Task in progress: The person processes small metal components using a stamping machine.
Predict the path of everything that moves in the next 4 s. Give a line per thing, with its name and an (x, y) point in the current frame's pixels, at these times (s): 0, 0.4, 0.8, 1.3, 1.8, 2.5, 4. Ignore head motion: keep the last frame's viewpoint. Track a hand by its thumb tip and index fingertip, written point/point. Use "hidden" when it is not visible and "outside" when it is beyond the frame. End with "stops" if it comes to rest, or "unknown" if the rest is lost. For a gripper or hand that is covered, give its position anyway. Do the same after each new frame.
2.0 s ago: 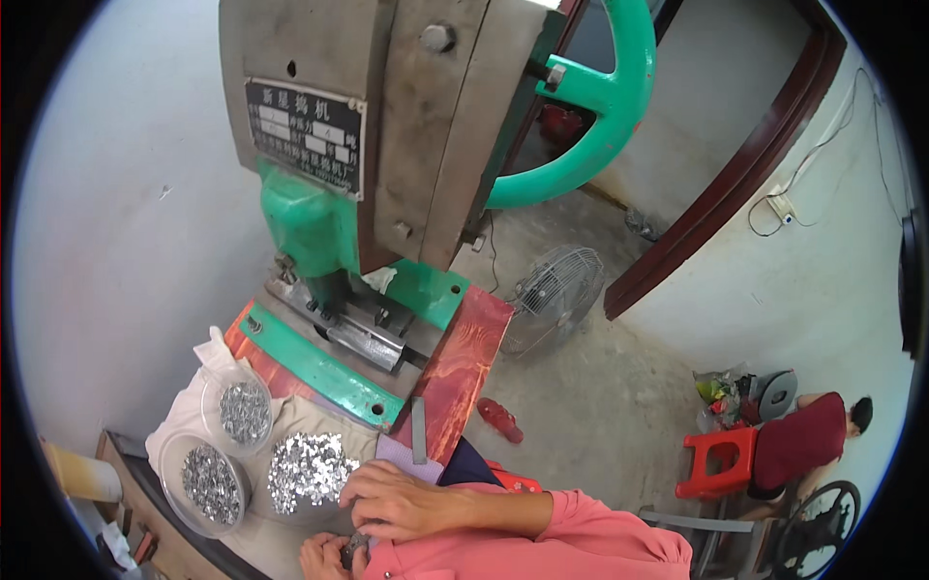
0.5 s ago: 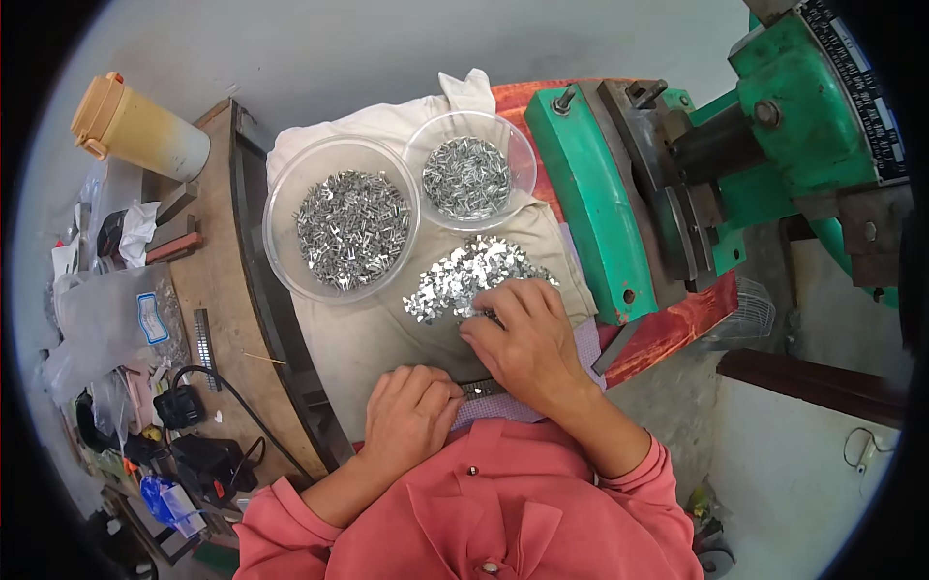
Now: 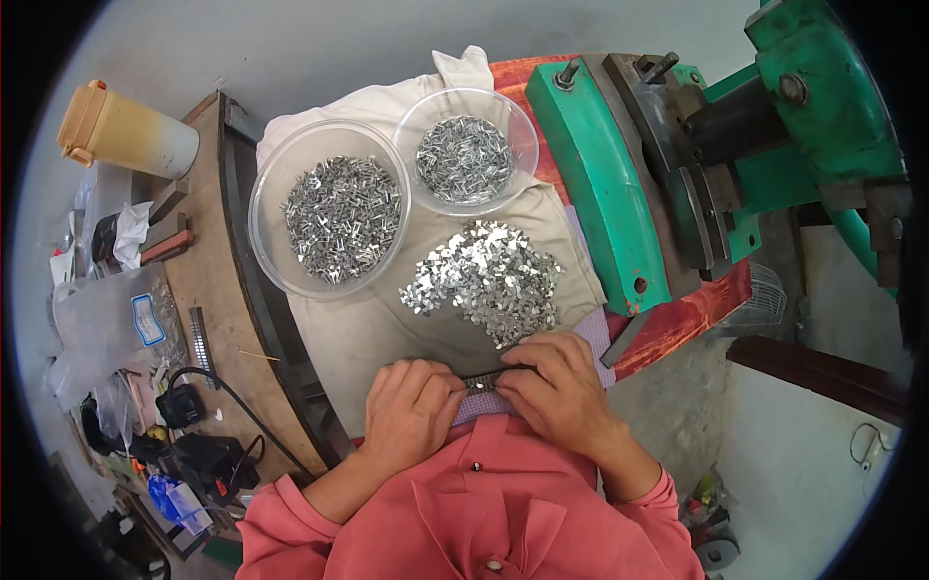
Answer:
metal link watch band: (478, 383) (477, 387) (468, 391) (482, 385) (475, 389) (457, 388) (475, 385)
left hand: (456, 398)/(453, 389) (460, 404)/(458, 386) (445, 410)/(443, 387) (469, 404)/(463, 389) (458, 408)/(451, 390) (437, 408)/(440, 398) (458, 400)/(457, 391)
right hand: (505, 391)/(506, 381) (493, 345)/(489, 332) (478, 330)/(481, 323) (505, 390)/(508, 384) (501, 396)/(504, 386) (480, 399)/(479, 392) (494, 401)/(496, 393)

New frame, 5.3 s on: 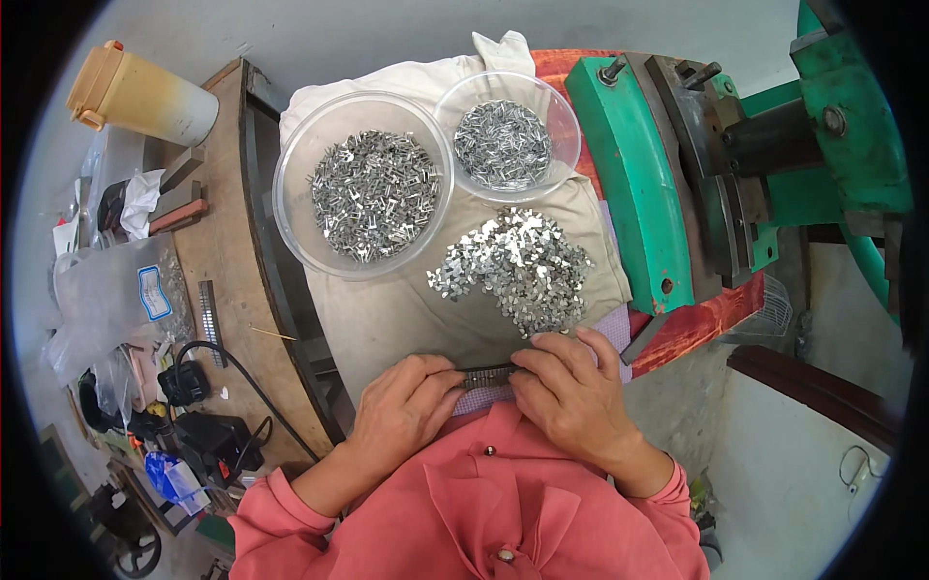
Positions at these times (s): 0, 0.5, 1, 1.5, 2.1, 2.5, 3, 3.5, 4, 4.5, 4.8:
metal link watch band: (485, 378) (480, 377) (492, 374) (504, 376) (517, 372) (515, 373) (509, 373) (510, 374) (509, 372) (514, 372) (528, 370)
left hand: (455, 394)/(454, 378) (455, 394)/(457, 381) (473, 391)/(477, 380) (479, 391)/(485, 380) (495, 385)/(498, 378) (491, 390)/(497, 374) (484, 388)/(488, 381) (489, 387)/(489, 375) (491, 390)/(489, 378) (496, 389)/(497, 377) (507, 386)/(517, 376)
right hand: (520, 389)/(519, 378) (510, 391)/(509, 381) (514, 388)/(510, 378) (512, 321)/(514, 312) (506, 330)/(508, 328) (521, 337)/(525, 332) (535, 378)/(538, 373) (533, 378)/(533, 370) (546, 366)/(544, 358) (518, 346)/(519, 338) (547, 343)/(548, 334)

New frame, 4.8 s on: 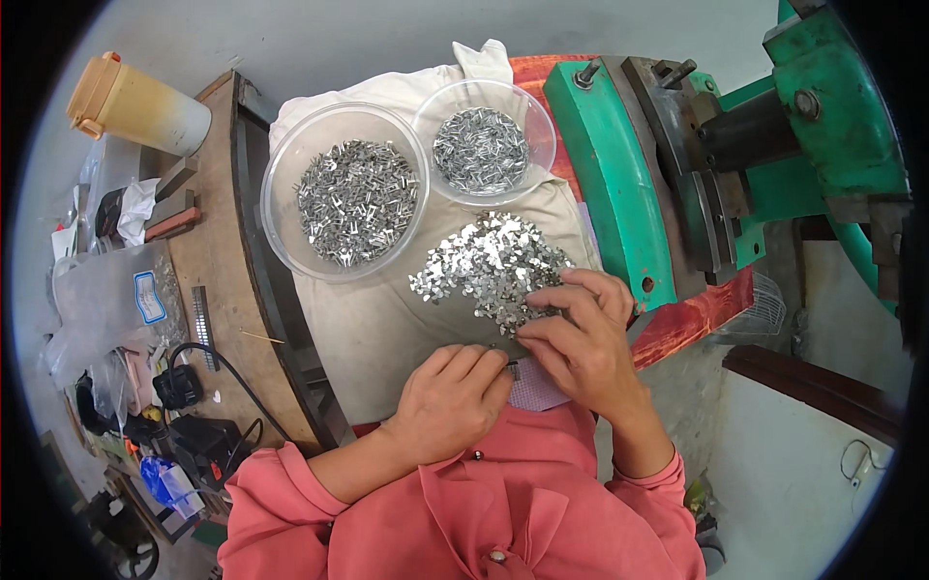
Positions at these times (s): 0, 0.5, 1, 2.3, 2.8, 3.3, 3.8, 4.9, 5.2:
metal link watch band: (511, 371) (471, 380) (471, 380) (465, 379) (512, 372) (512, 374) (511, 371) (468, 380) (475, 379)
left hand: (492, 388)/(501, 378) (433, 350)/(434, 338) (438, 349)/(436, 338) (428, 349)/(426, 340) (497, 379)/(495, 373) (499, 387)/(500, 375) (496, 385)/(497, 378) (429, 396)/(433, 384) (432, 395)/(435, 387)
right hand: (530, 345)/(530, 335) (501, 353)/(505, 346) (512, 350)/(510, 343) (516, 382)/(516, 376) (557, 370)/(555, 355) (539, 376)/(537, 366) (526, 386)/(525, 377) (522, 387)/(519, 382) (536, 383)/(531, 375)

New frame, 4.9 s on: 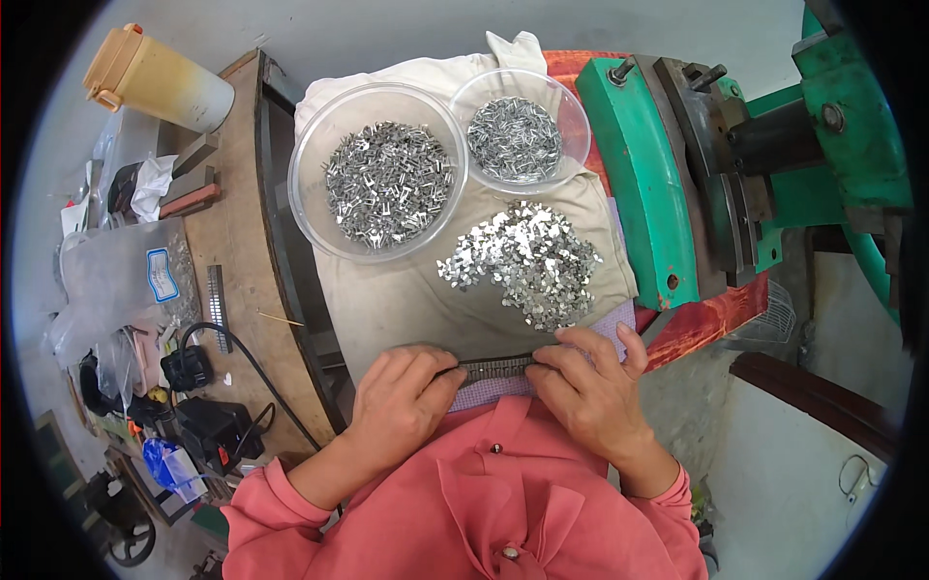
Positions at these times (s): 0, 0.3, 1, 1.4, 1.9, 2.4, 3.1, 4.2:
left hand: (448, 385)/(454, 373) (452, 385)/(456, 376) (471, 385)/(479, 372) (440, 391)/(436, 368) (434, 394)/(445, 376) (437, 398)/(462, 379) (477, 394)/(508, 373) (438, 392)/(438, 366)
right hand: (544, 379)/(541, 374) (558, 376)/(553, 368) (544, 375)/(541, 369) (543, 381)/(537, 369) (532, 338)/(527, 329) (539, 348)/(543, 345) (551, 379)/(551, 371) (547, 377)/(547, 358)

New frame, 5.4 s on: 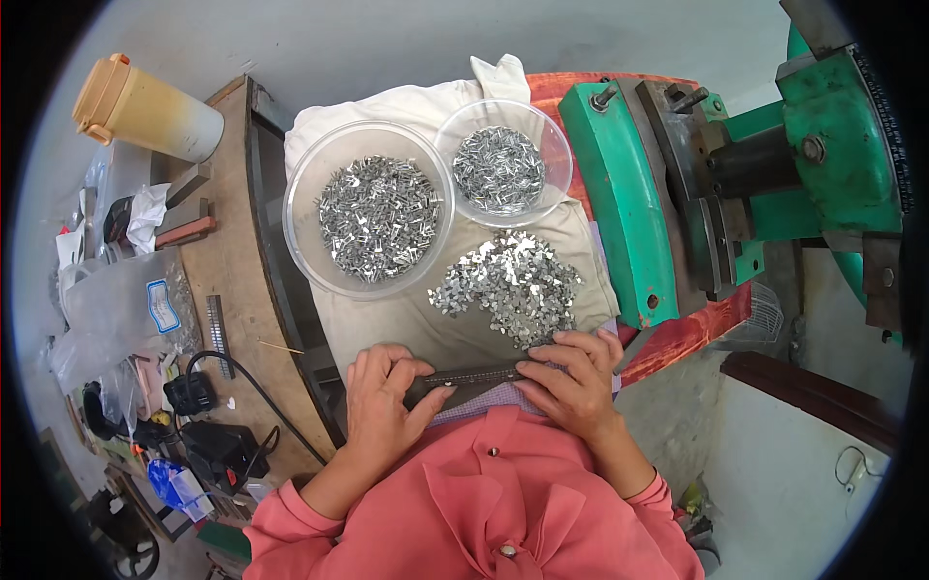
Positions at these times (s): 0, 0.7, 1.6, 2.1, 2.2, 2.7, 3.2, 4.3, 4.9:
small metal pins: hidden hidden hidden hidden hidden (479, 166) (506, 144) (469, 130) (492, 153)
left hand: (439, 394)/(423, 373) (433, 401)/(431, 377) (432, 391)/(437, 366) (455, 372)/(456, 344) (458, 363)/(461, 338) (430, 226)/(427, 192) (505, 163)/(491, 144) (472, 138)/(470, 141) (481, 187)/(481, 158)
right hand: (519, 384)/(524, 371) (534, 375)/(534, 353) (514, 215)/(510, 187) (474, 184)/(470, 172) (474, 183)/(469, 171) (480, 166)/(482, 163) (508, 139)/(500, 143) (484, 122)/(470, 134) (503, 148)/(509, 142)

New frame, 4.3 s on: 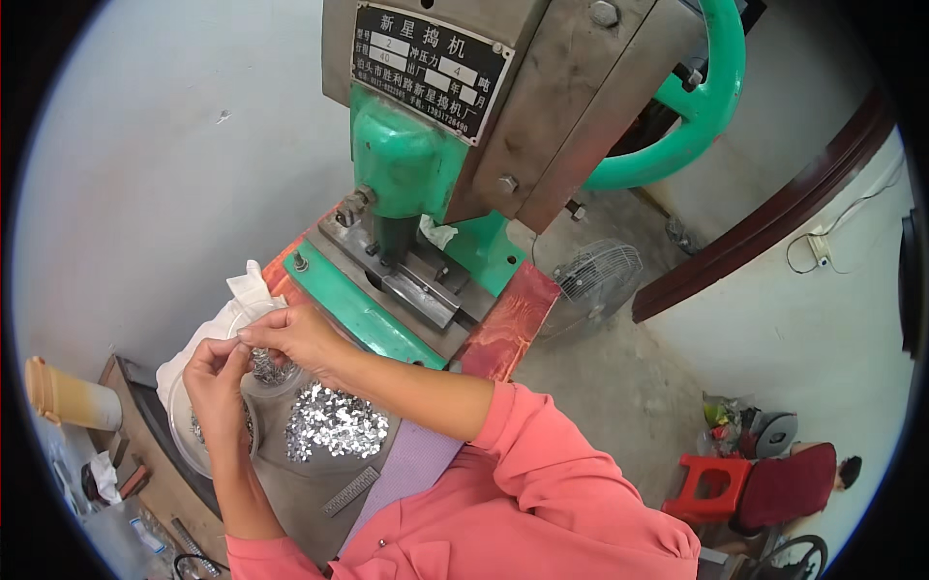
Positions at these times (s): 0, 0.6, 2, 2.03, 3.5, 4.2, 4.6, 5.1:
metal link watch band: (351, 492) (351, 492) (351, 497) (351, 497) (331, 530) (329, 522) (327, 523) (335, 516)
small metal pins: (238, 341) (259, 346) hidden hidden hidden hidden hidden hidden
left hand: (241, 346)/(241, 348) (264, 372)/(254, 354) (362, 516)/(345, 501) (361, 517)/(343, 502) (347, 530)/(332, 523) stops
right hand: (242, 331)/(243, 342) (263, 339)/(267, 331) (350, 474)/(344, 467) (350, 476)/(344, 468) (332, 515)/(332, 508) (334, 514)/(333, 504) (338, 512)/(338, 501) (342, 509)/(342, 496)

